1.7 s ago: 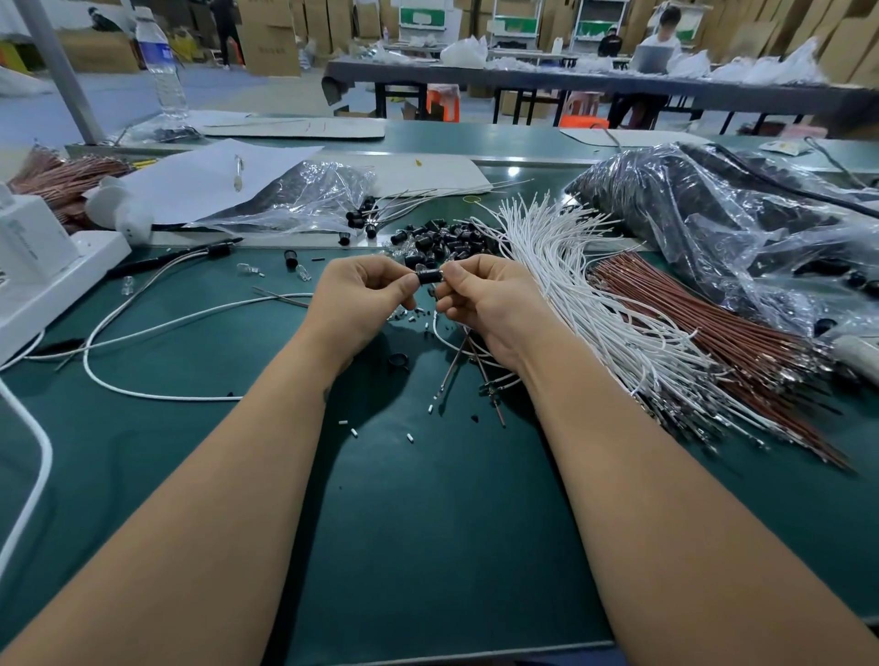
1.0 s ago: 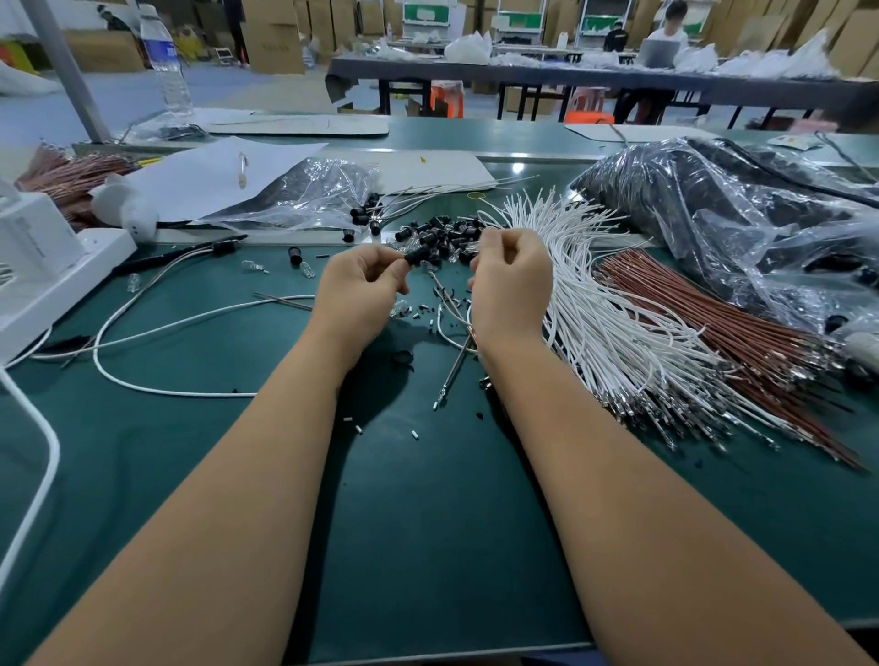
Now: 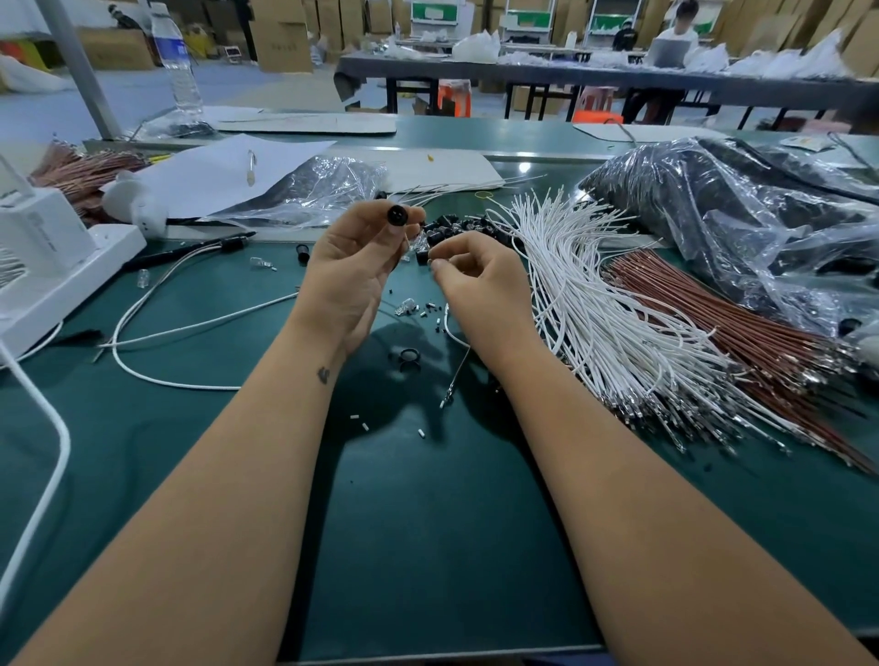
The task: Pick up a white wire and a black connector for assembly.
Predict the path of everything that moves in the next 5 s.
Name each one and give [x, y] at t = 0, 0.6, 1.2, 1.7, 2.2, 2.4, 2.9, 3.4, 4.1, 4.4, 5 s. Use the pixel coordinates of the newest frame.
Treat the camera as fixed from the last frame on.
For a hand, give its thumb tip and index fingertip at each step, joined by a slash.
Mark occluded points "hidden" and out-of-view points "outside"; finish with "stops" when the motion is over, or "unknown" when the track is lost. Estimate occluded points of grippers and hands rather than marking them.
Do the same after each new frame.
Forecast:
black socket connector: [397, 216] [430, 241] [439, 260] [441, 268] [439, 271] [439, 270] [439, 267] [439, 265] [440, 258] [439, 266] [438, 267]
short brown wire: [298, 288] [294, 288] [298, 287] [299, 288] [300, 286] [305, 284] [305, 285] [313, 281] [301, 305] [301, 306] [293, 304]
small clear bulb: hidden [466, 250] [462, 256] [459, 267] hidden hidden hidden hidden hidden hidden hidden
left hand: [401, 227]/[401, 214] [417, 251]/[420, 255] [429, 265]/[430, 267] [427, 273]/[430, 271] [427, 273]/[428, 273] [426, 269]/[429, 273] [426, 265]/[427, 269] [426, 262]/[426, 270] [434, 269]/[432, 269] [432, 274]/[432, 282] [434, 275]/[438, 279]
right hand: [436, 263]/[428, 260] [472, 245]/[465, 242] [468, 244]/[466, 255] [457, 252]/[457, 275] [452, 260]/[457, 279] [453, 257]/[458, 272] [455, 255]/[457, 270] [457, 252]/[454, 266] [435, 268]/[433, 261] [440, 261]/[440, 261] [432, 263]/[435, 271]

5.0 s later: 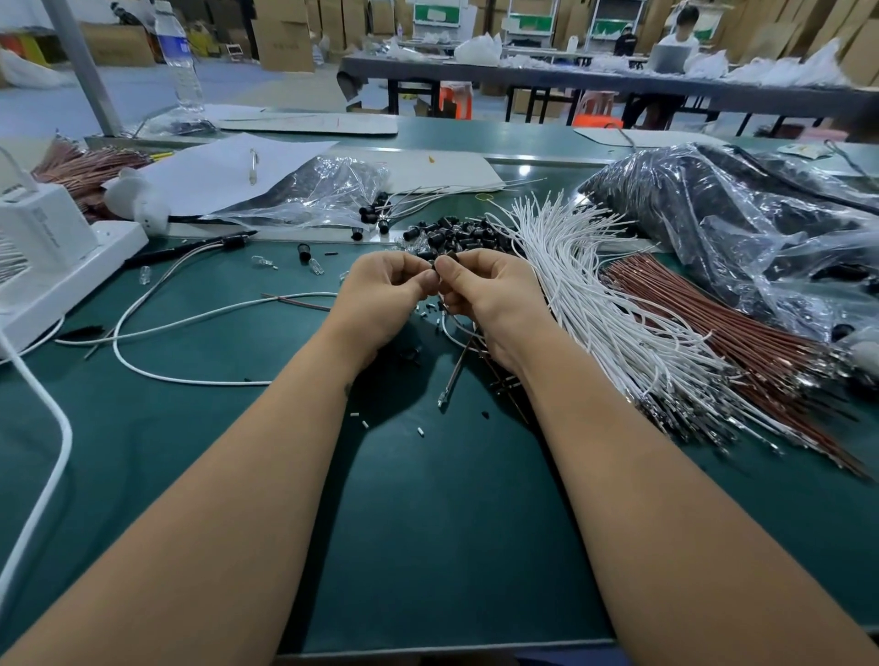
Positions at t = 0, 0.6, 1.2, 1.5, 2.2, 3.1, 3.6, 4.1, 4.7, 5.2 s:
left hand: [436, 276]/[440, 280] [436, 272]/[437, 279] [435, 271]/[439, 273] [434, 276]/[433, 283] [422, 263]/[424, 266] [437, 277]/[439, 279] [428, 269]/[427, 278] [429, 271]/[429, 278] [434, 273]/[436, 278] [425, 283]/[443, 268]
right hand: [434, 264]/[437, 271] [442, 261]/[443, 266] [441, 262]/[441, 267] [438, 264]/[441, 272] [463, 253]/[461, 250] [464, 256]/[460, 251] [462, 256]/[454, 251] [448, 267]/[444, 260] [442, 263]/[444, 253] [452, 269]/[441, 261]

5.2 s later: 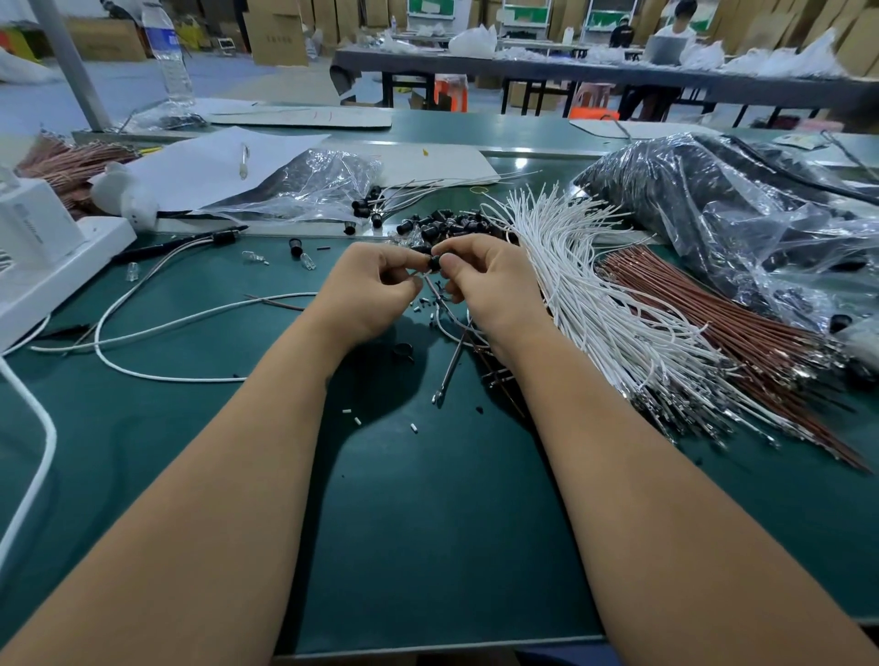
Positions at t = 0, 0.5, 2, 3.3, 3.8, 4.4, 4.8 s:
black socket connector: [434, 262] [427, 255] [425, 244] [436, 260] [430, 266] [429, 255] [350, 237]
long white wire: [206, 312] [195, 324] [204, 305] [201, 295] [197, 296] [201, 293] [189, 277]
short brown wire: [277, 303] [272, 308] [294, 273] [288, 283] [284, 283] [297, 280] [165, 257]
small clear bulb: hidden hidden [449, 242] [453, 258] [447, 265] hidden hidden
left hand: [418, 277]/[436, 262] [422, 267]/[429, 257] [412, 258]/[420, 259] [425, 261]/[423, 261] [420, 267]/[423, 265] [418, 253]/[422, 259] [401, 253]/[406, 275]
right hand: [445, 262]/[433, 255] [433, 263]/[424, 241] [457, 239]/[454, 239] [455, 252]/[450, 256] [447, 260]/[447, 266] [443, 249]/[440, 257] [506, 222]/[511, 221]

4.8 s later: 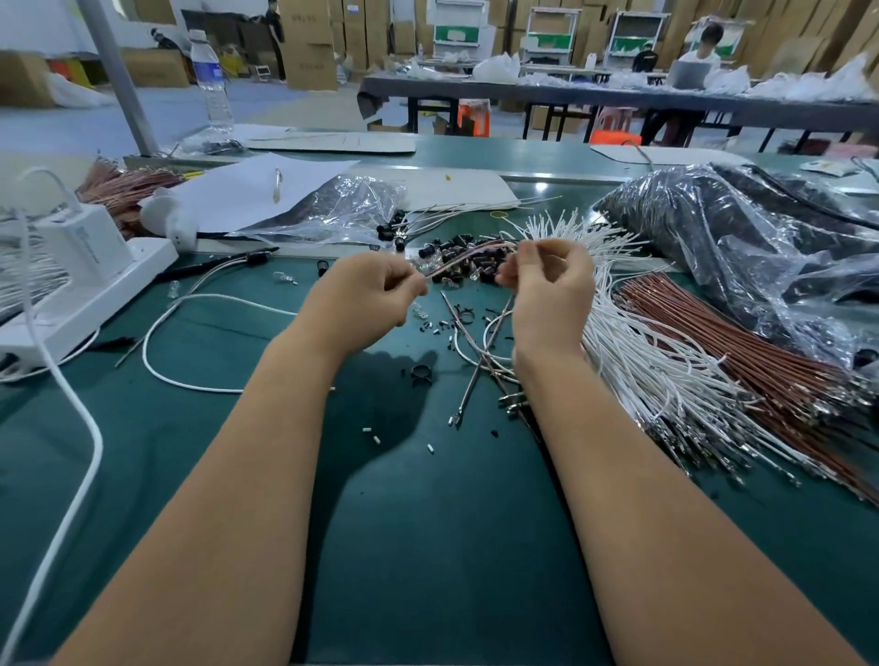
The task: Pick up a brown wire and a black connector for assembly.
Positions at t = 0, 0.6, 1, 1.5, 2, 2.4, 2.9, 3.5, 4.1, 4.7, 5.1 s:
black socket connector: [374, 259] [263, 232] stops
long white wire: [227, 298] [160, 389] [196, 370] stops
short brown wire: [206, 279] [231, 258] [209, 317] stops
long white wire: hidden hidden hidden [479, 259] [464, 241] [461, 275] [448, 306] [492, 256] [499, 323] [489, 321] [487, 320]
short brown wire: hidden hidden hidden hidden [467, 245] [473, 248] [480, 253] [489, 258] hidden hidden hidden
left hand: [421, 276]/[425, 296] [221, 310]/[220, 293] [419, 293]/[434, 274] [428, 275]/[458, 228] [400, 259]/[394, 280] [439, 284]/[434, 306] [441, 303]/[438, 316] [420, 274]/[405, 302] [414, 278]/[421, 293] [431, 293]/[444, 280] [444, 305]/[461, 288]
right hand: [522, 247]/[528, 247] [473, 270]/[465, 261] [559, 271]/[553, 232] [485, 262]/[478, 270] [538, 261]/[524, 261] [480, 272]/[463, 217] [460, 286]/[458, 293] [506, 273]/[500, 290] [482, 257]/[475, 270] [482, 257]/[470, 270] [484, 277]/[482, 275]

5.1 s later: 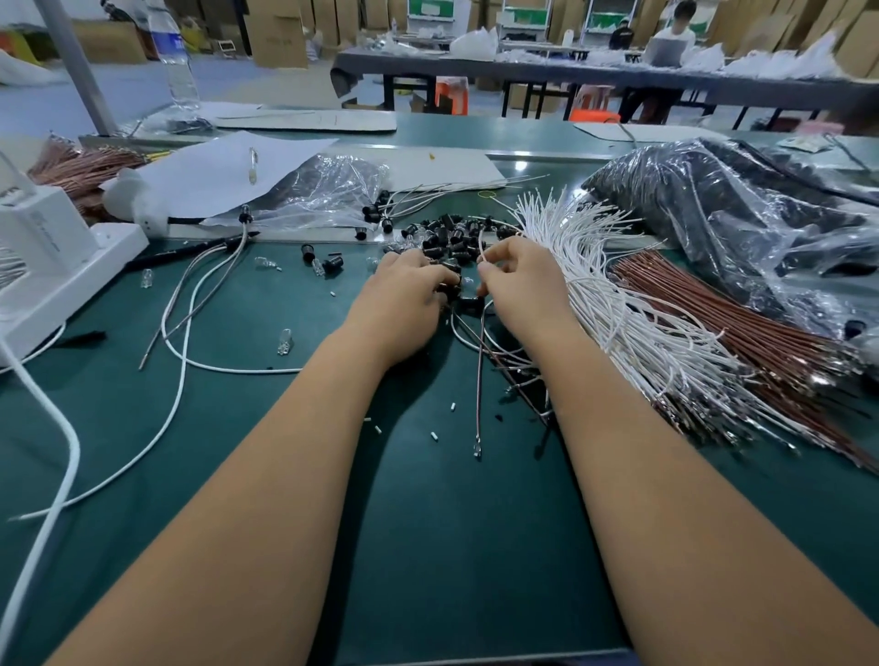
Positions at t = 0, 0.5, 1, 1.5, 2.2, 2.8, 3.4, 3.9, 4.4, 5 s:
black socket connector: [446, 290] [418, 272] [422, 247] [434, 250] [441, 257] [442, 258] [441, 262] [453, 261] [459, 271] [450, 264]
long white wire: [485, 305] [451, 308] [453, 311] stops
left hand: [440, 290]/[457, 272] [423, 271]/[431, 259] [422, 255]/[419, 240] [427, 254]/[428, 240] [435, 263]/[435, 251] [436, 259]/[434, 247] [439, 243]/[428, 266] [443, 258]/[451, 253] [448, 279]/[459, 266] [445, 271]/[447, 253]
right hand: [481, 260]/[479, 258] [461, 276]/[449, 276] [456, 265]/[446, 270] [466, 272]/[457, 281] [468, 253]/[460, 264] [465, 263]/[464, 266] [451, 269]/[451, 270] [467, 254]/[461, 267] [473, 252]/[472, 276] [468, 257]/[466, 261]

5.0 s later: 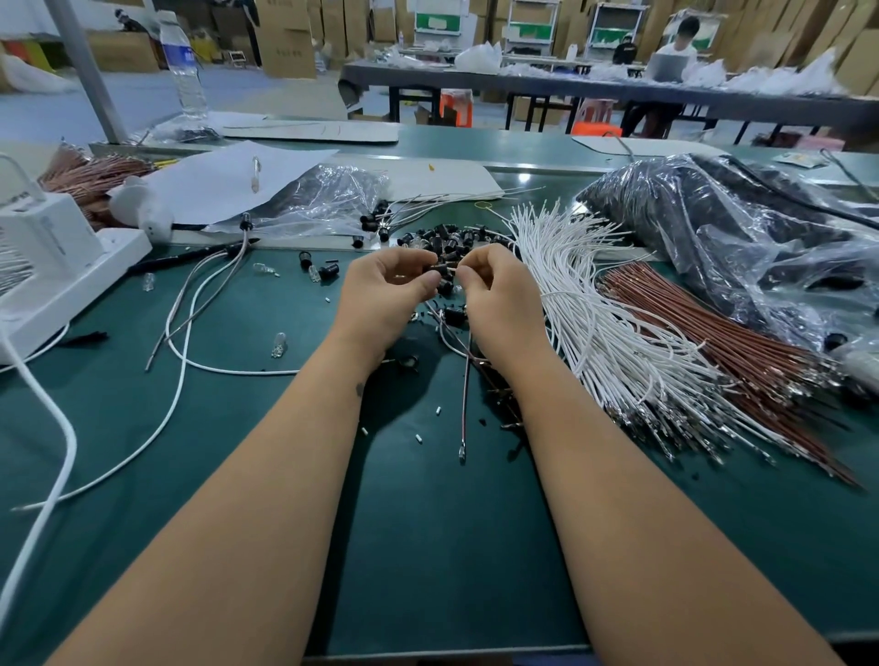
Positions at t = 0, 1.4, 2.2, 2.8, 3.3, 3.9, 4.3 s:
black socket connector: [441, 273] [444, 277] [450, 284] [467, 269] [454, 265] [452, 268] [449, 277]
long white wire: [442, 324] [441, 327] [443, 329] [406, 261] [317, 310] [285, 313] [238, 340]
short brown wire: [439, 266] hidden hidden [408, 264] hidden hidden hidden
left hand: [437, 280]/[438, 262] [436, 285]/[438, 263] [444, 296]/[446, 271] [347, 270]/[365, 243] [425, 261]/[440, 258] [425, 257]/[436, 245] [428, 272]/[444, 265]
right hand: [459, 267]/[457, 270] [455, 277]/[450, 278] [459, 284]/[467, 256] [476, 270]/[470, 257] [459, 267]/[449, 259] [456, 267]/[448, 262] [457, 279]/[442, 273]

